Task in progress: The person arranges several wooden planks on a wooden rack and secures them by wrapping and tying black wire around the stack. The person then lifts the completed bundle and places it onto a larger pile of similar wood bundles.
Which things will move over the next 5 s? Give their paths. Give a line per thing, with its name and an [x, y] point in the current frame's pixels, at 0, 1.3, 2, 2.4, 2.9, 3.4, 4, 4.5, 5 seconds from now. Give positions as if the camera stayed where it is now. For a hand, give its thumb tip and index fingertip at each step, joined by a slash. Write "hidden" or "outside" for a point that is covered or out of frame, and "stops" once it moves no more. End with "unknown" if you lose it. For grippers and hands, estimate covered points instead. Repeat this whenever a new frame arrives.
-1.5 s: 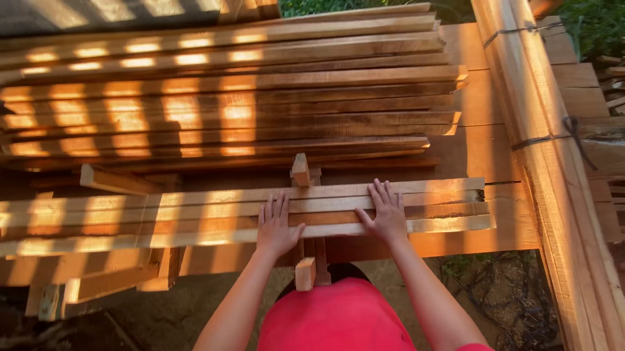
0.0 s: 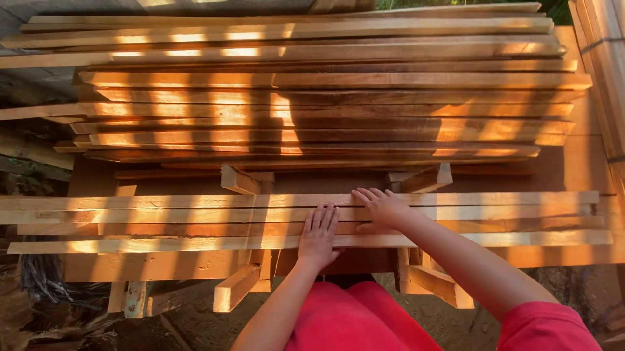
left hand: [340, 252]/[337, 209] [298, 232]/[312, 232] [274, 234]/[295, 223] [272, 227]/[283, 224] [280, 230]/[292, 229] [284, 229]/[298, 226] [318, 250]/[316, 254] [304, 253]/[312, 207] [310, 253]/[312, 207]
right hand: [356, 231]/[356, 191] [324, 223]/[330, 207] [309, 217]/[314, 209] [305, 216]/[309, 207] [315, 218]/[318, 204] [318, 217]/[321, 203] [315, 223]/[334, 189] [346, 253]/[343, 201] [340, 257]/[342, 201]

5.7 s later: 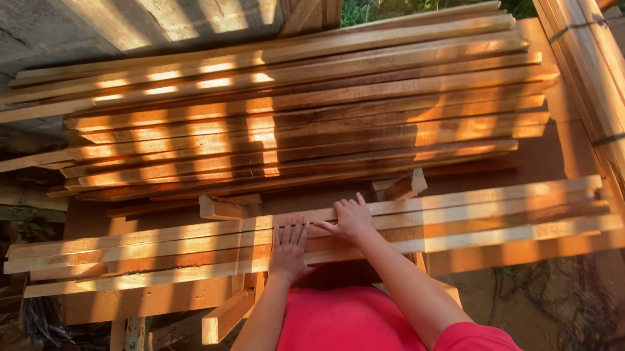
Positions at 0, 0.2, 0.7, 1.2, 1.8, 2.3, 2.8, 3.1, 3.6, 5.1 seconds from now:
bundle of long wooden planks: [311, 238] [309, 242] [313, 244] [314, 238] [312, 234] [310, 235] [322, 233] [314, 236] [315, 233] [331, 233]
left hand: [314, 268]/[308, 223] [319, 267]/[308, 224] [318, 268]/[309, 224] [317, 268]/[310, 223] [322, 250]/[307, 223] [222, 263]/[194, 232] [209, 271]/[187, 245] [199, 272]/[179, 245] [197, 271]/[176, 245] [81, 297]/[82, 290]
right hand: [316, 225]/[336, 208] [318, 213]/[345, 217] [317, 214]/[343, 219] [313, 227]/[320, 203] [313, 235]/[318, 213] [243, 266]/[257, 222] [245, 269]/[265, 224] [243, 268]/[264, 224] [249, 263]/[265, 221] [83, 288]/[104, 286]

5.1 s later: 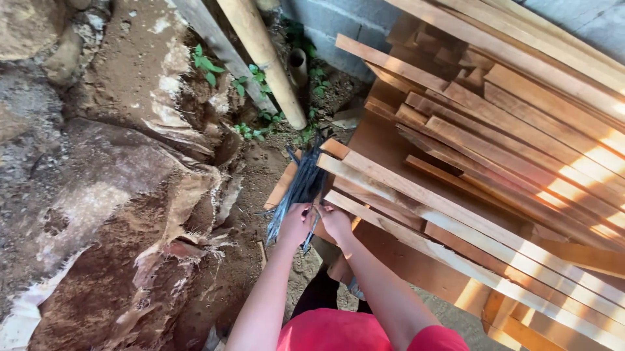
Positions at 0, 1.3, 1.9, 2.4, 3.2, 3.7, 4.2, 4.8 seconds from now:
black tying strip: [313, 216] [528, 250] [529, 233] [568, 286] [548, 317] [595, 307] [534, 285] [542, 263]
left hand: [311, 215]/[311, 206] [449, 276]/[424, 269] [457, 288]/[453, 281] [506, 287]/[508, 275] [491, 315]/[489, 307] [565, 324]/[560, 318] [538, 285]/[533, 274] [559, 296]/[554, 292]
right hand: [316, 207]/[321, 213] [527, 259]/[524, 256] [530, 237]/[519, 224] [503, 225]/[486, 238] [573, 286]/[566, 270] [624, 309]/[607, 307] [574, 279]/[572, 253] [546, 260]/[536, 260]

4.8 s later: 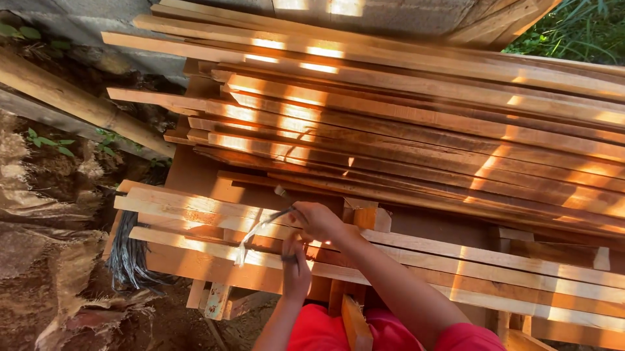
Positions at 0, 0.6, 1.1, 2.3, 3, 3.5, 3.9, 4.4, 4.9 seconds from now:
black tying strip: [291, 220] [288, 219] [305, 219] [309, 212] [314, 227] [314, 228] [317, 230] [311, 229] [317, 234]
left hand: [302, 246]/[312, 243] [291, 227]/[309, 233] [312, 262]/[319, 258] [331, 239]/[329, 242] [326, 197]/[329, 197] [315, 229]/[309, 223] [317, 229]/[317, 234] [315, 238]/[311, 244] [323, 254]/[325, 253]
right hand: [295, 217]/[295, 219] [304, 229]/[293, 213] [318, 212]/[320, 211] [314, 221]/[310, 211] [315, 223]/[318, 223] [318, 210]/[322, 225] [317, 218]/[322, 228] [321, 217]/[319, 220] [322, 211]/[316, 206]

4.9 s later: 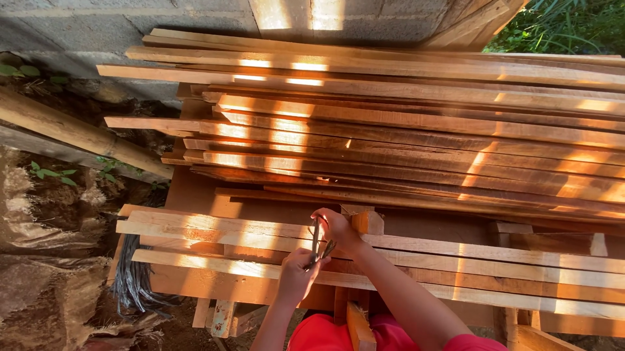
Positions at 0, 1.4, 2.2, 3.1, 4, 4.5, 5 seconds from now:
left hand: [323, 263]/[325, 262] [299, 245]/[294, 231] [314, 226]/[316, 231] [314, 228]/[308, 243] [313, 249]/[314, 271] [315, 219]/[314, 238] [304, 236]/[301, 249]
right hand: [320, 221]/[313, 217] [315, 205]/[310, 215] [317, 223]/[320, 217] [315, 216]/[310, 222] [316, 205]/[313, 214] [317, 214]/[314, 214] [322, 210]/[318, 211]

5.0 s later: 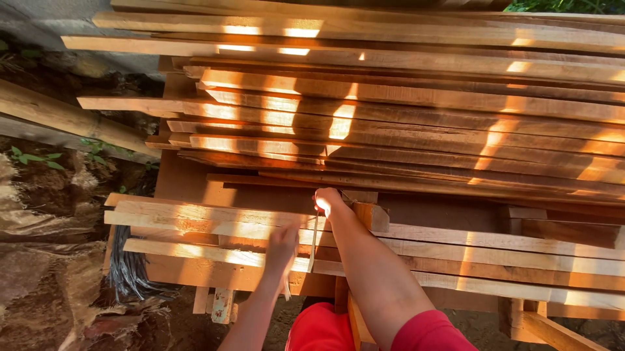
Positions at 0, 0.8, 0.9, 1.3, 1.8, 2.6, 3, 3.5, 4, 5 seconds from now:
black tying strip: [314, 232] [310, 232] [315, 234] [317, 224] [313, 220] [315, 221] [312, 223] stops
left hand: [296, 229]/[293, 244] [295, 204]/[305, 230] [300, 217]/[298, 233] [312, 226]/[312, 243] [310, 228]/[309, 245] [309, 211]/[315, 223] [309, 230]/[314, 249] [308, 219]/[305, 242] [312, 219]/[312, 242] [313, 214]/[315, 234]
right hand: [317, 197]/[314, 197] [309, 212]/[308, 213] [318, 211]/[316, 214] [317, 184]/[308, 198] [312, 180]/[306, 188] [312, 198]/[313, 205] [313, 191]/[307, 198] [309, 191]/[305, 194] [306, 197]/[303, 204] [306, 207]/[307, 208]

